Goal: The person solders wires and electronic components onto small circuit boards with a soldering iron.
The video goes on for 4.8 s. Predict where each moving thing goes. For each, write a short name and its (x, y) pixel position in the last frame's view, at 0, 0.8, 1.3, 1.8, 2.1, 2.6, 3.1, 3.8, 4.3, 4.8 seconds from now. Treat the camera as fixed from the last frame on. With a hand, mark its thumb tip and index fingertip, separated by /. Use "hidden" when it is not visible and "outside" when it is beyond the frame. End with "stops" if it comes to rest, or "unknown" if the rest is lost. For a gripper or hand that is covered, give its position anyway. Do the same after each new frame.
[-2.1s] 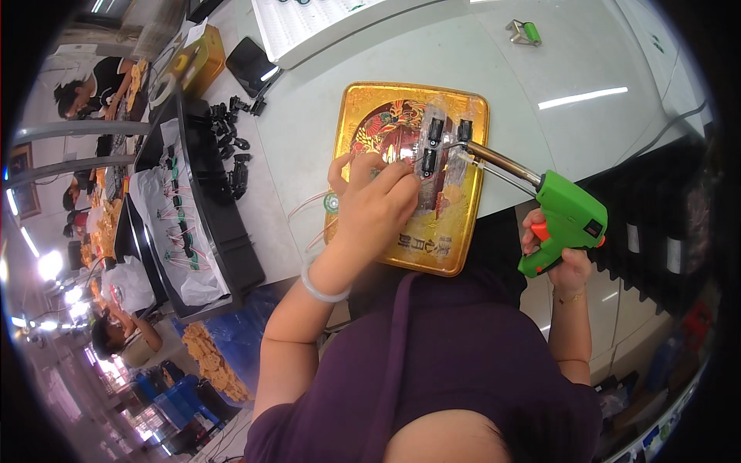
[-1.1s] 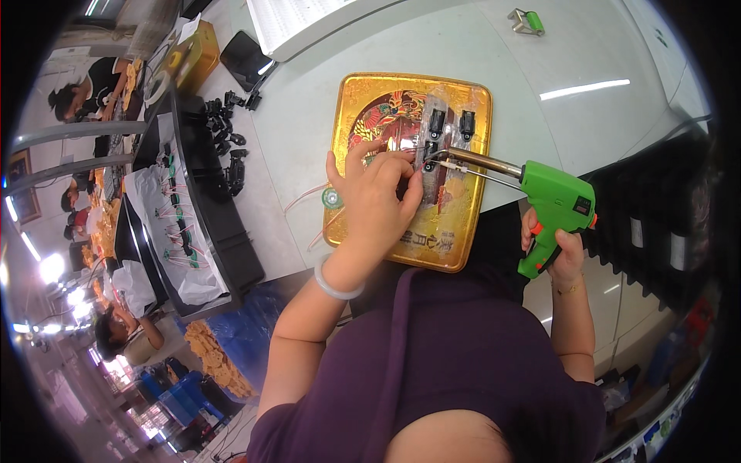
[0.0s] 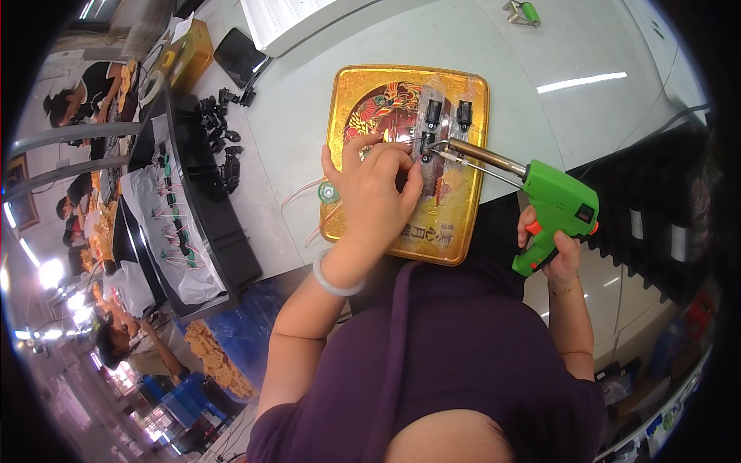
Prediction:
green soldering gun: (558, 197) (554, 195) (553, 195) (553, 196) (559, 156) (537, 121) (532, 115) (533, 112) (532, 121) (530, 118)
green circuit boards with wires: (329, 192) (328, 192) (328, 191) (328, 190) (329, 192) (329, 192) (315, 184) (175, 276) stops
black plastic socket: (427, 146) (427, 146) (427, 146) (427, 146) (427, 146) (427, 146) (368, 157) hidden hidden hidden
left hand: (414, 168)/(405, 170) (413, 167)/(405, 170) (414, 168)/(405, 170) (413, 167)/(404, 169) (412, 167)/(405, 168) (412, 168)/(404, 170) (376, 165)/(365, 156) (140, 272)/(143, 267) (146, 260)/(138, 256) unknown
right hand: (559, 232)/(532, 214) (561, 228)/(528, 217) (559, 223)/(529, 222) (560, 226)/(527, 217) (573, 191)/(522, 164) (546, 150)/(504, 128) (543, 147)/(504, 127) (546, 143)/(510, 124) (545, 152)/(505, 138) (541, 149)/(501, 132)

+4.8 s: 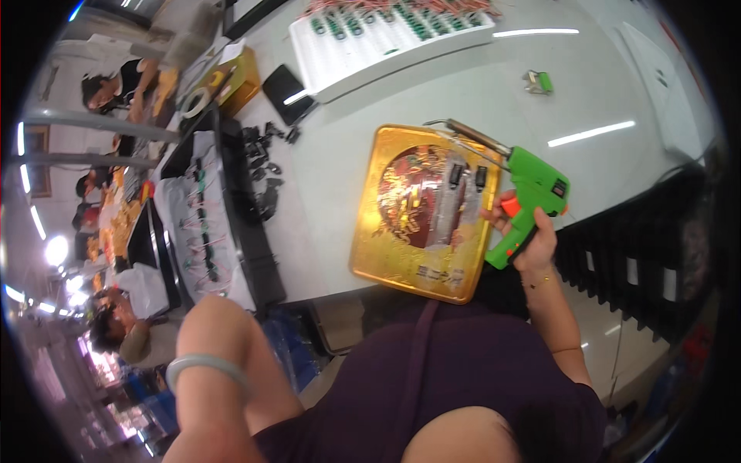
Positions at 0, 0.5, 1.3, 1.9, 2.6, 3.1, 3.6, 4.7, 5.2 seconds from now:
green soldering gun: (536, 183) (538, 185) (534, 192) (531, 188) (550, 191) (552, 216) (522, 215) (583, 195) (561, 189)
green circuit boards with wires: hidden hidden (336, 16) (244, 4) (321, 265) (421, 277) (436, 263) (405, 218) (439, 178)
right hand: (542, 209)/(511, 193) (541, 210)/(507, 196) (534, 219)/(510, 199) (533, 214)/(503, 199) (547, 228)/(516, 199) (517, 264)/(499, 211) (470, 283)/(472, 221) (550, 230)/(540, 192) (548, 215)/(530, 189)

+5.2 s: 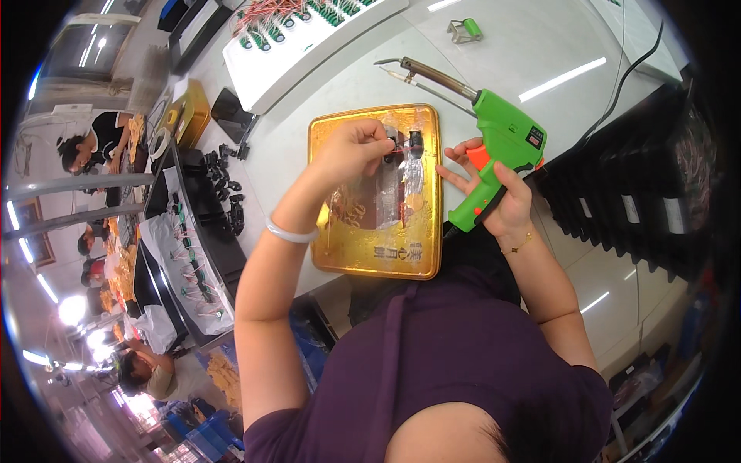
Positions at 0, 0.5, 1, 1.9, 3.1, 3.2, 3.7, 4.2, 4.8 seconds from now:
green soldering gun: (508, 131) (531, 132) (553, 153) (541, 188) (540, 184) (540, 184) (543, 191) (552, 182) (501, 140)
green circuit boards with wires: (373, 156) (392, 160) (383, 167) (384, 180) (385, 182) (386, 182) (386, 181) (385, 181) (386, 174)
left hand: (391, 145)/(384, 152) (416, 156)/(412, 153) (401, 156)/(394, 157) (398, 173)/(392, 176) (400, 173)/(393, 178) (401, 173)/(393, 178) (400, 174)/(393, 177) (400, 173)/(392, 176) (402, 171)/(398, 170)
right hand: (499, 164)/(473, 141) (522, 167)/(492, 141) (545, 189)/(514, 160) (544, 222)/(512, 205) (543, 213)/(520, 209) (543, 213)/(520, 210) (543, 224)/(517, 211) (557, 216)/(517, 189) (514, 172)/(467, 150)

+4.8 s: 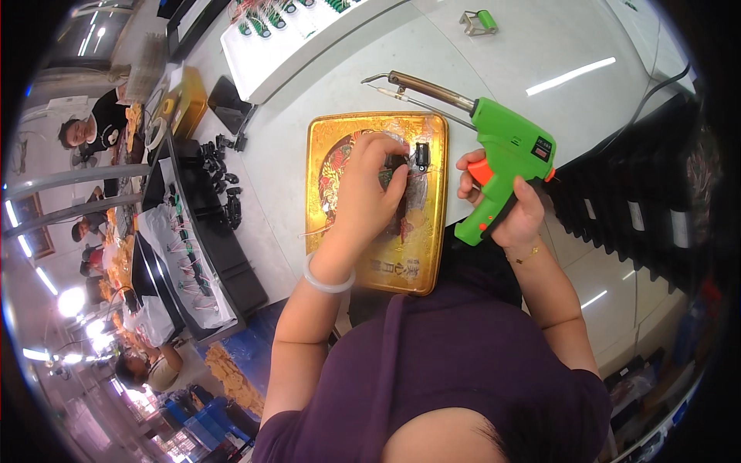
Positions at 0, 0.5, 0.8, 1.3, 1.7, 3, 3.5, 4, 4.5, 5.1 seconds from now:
green soldering gun: (513, 141) (562, 167) (573, 187) (555, 183) (552, 180) (559, 179) (506, 125) (495, 116) (492, 111) (500, 106)
green circuit boards with wires: (389, 171) (392, 164) (391, 163) (388, 162) (385, 161) (385, 162) (386, 164) (380, 164) (383, 182) (135, 282)
black plastic socket: (423, 155) (423, 155) (423, 155) (423, 155) (423, 155) (423, 155) (423, 155) (423, 155) (417, 162) (254, 267)
left hand: (406, 169)/(402, 168) (407, 182)/(402, 175) (395, 179)/(402, 177) (402, 175)/(402, 175) (408, 175)/(401, 180) (408, 176)/(402, 181) (409, 176)/(403, 181) (404, 170)/(387, 157) (398, 191)/(389, 184) (110, 290)/(114, 286)
right hand: (526, 177)/(476, 150) (567, 209)/(524, 168) (580, 230)/(539, 186) (572, 218)/(531, 195) (571, 208)/(529, 195) (575, 212)/(530, 197) (530, 152)/(474, 139) (515, 135)/(461, 131) (508, 136)/(462, 130) (529, 131)/(478, 119)

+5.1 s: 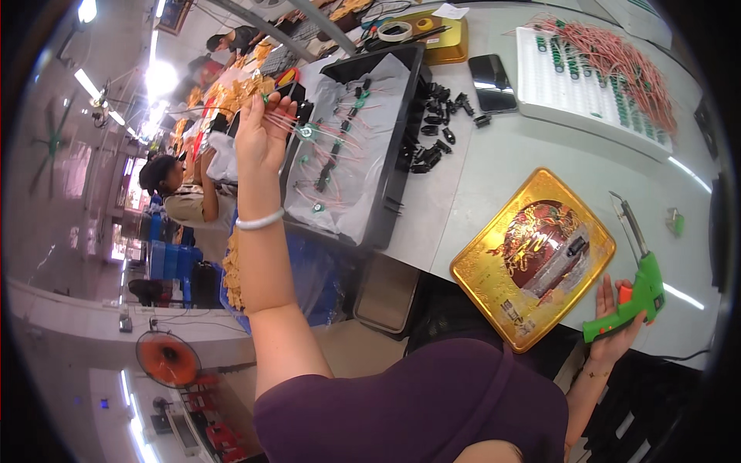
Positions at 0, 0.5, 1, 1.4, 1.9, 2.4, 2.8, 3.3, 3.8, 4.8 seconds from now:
green soldering gun: (646, 287) (649, 288) (645, 297) (647, 302) (643, 305) (643, 304) (643, 306) (649, 302) (605, 319) (617, 318)
gold tin lid: (534, 258) (534, 258) (539, 262) (560, 245) stops
green circuit boards with wires: (289, 122) (306, 194) hidden hidden hidden hidden hidden hidden hidden hidden
green circuit boards with wires: hidden hidden (546, 43) (546, 43) (550, 44) outside outside (465, 230) (543, 306) (524, 241)
black plastic socket: (402, 216) (312, 193) hidden hidden hidden hidden hidden hidden hidden hidden
left hand: (256, 102)/(264, 103) (283, 193)/(271, 189) (496, 274)/(491, 226) (523, 225)/(533, 183) (550, 29)/(557, 28) outside outside (463, 222)/(468, 221) (539, 308)/(540, 296) (532, 256)/(528, 253)
right hand: (645, 315)/(631, 281) (647, 315)/(630, 284) (643, 320)/(624, 292) (641, 325)/(627, 294) (637, 324)/(623, 296) (637, 325)/(624, 295) (635, 324)/(624, 296) (637, 325)/(627, 292) (548, 336)/(564, 314) (570, 323)/(586, 299)

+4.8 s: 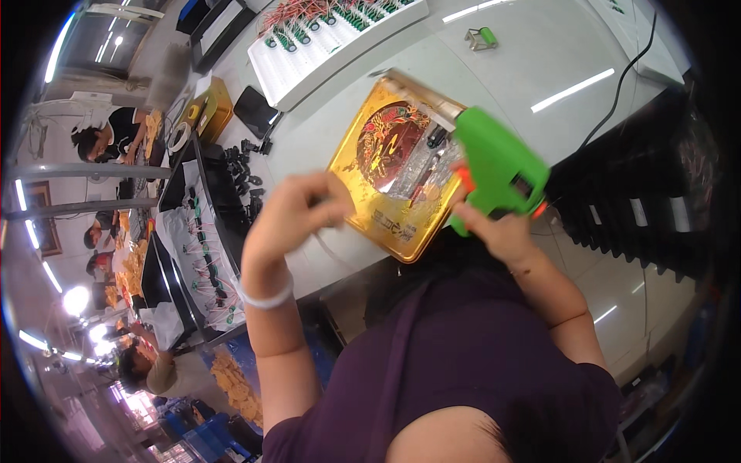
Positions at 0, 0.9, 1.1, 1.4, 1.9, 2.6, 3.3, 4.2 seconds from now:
green soldering gun: (500, 166) (486, 101) (497, 110) (544, 167) (551, 180) (538, 184) (532, 184) (530, 187)
gold tin lid: (399, 166) (399, 198) stops
green circuit boards with wires: (330, 208) (374, 165) (376, 162) (375, 165) (359, 181) (337, 203) stops
left hand: (352, 210)/(348, 211) (382, 160)/(382, 164) (404, 160)/(399, 167) (402, 165)/(401, 171) (396, 168)/(393, 163) (406, 163)/(400, 171) stops
right hand: (457, 218)/(453, 185) (487, 147)/(462, 117) (495, 155)/(472, 123) (527, 214)/(513, 172) (533, 225)/(519, 189) (536, 219)/(511, 202) (533, 214)/(510, 207) (526, 217)/(509, 214)

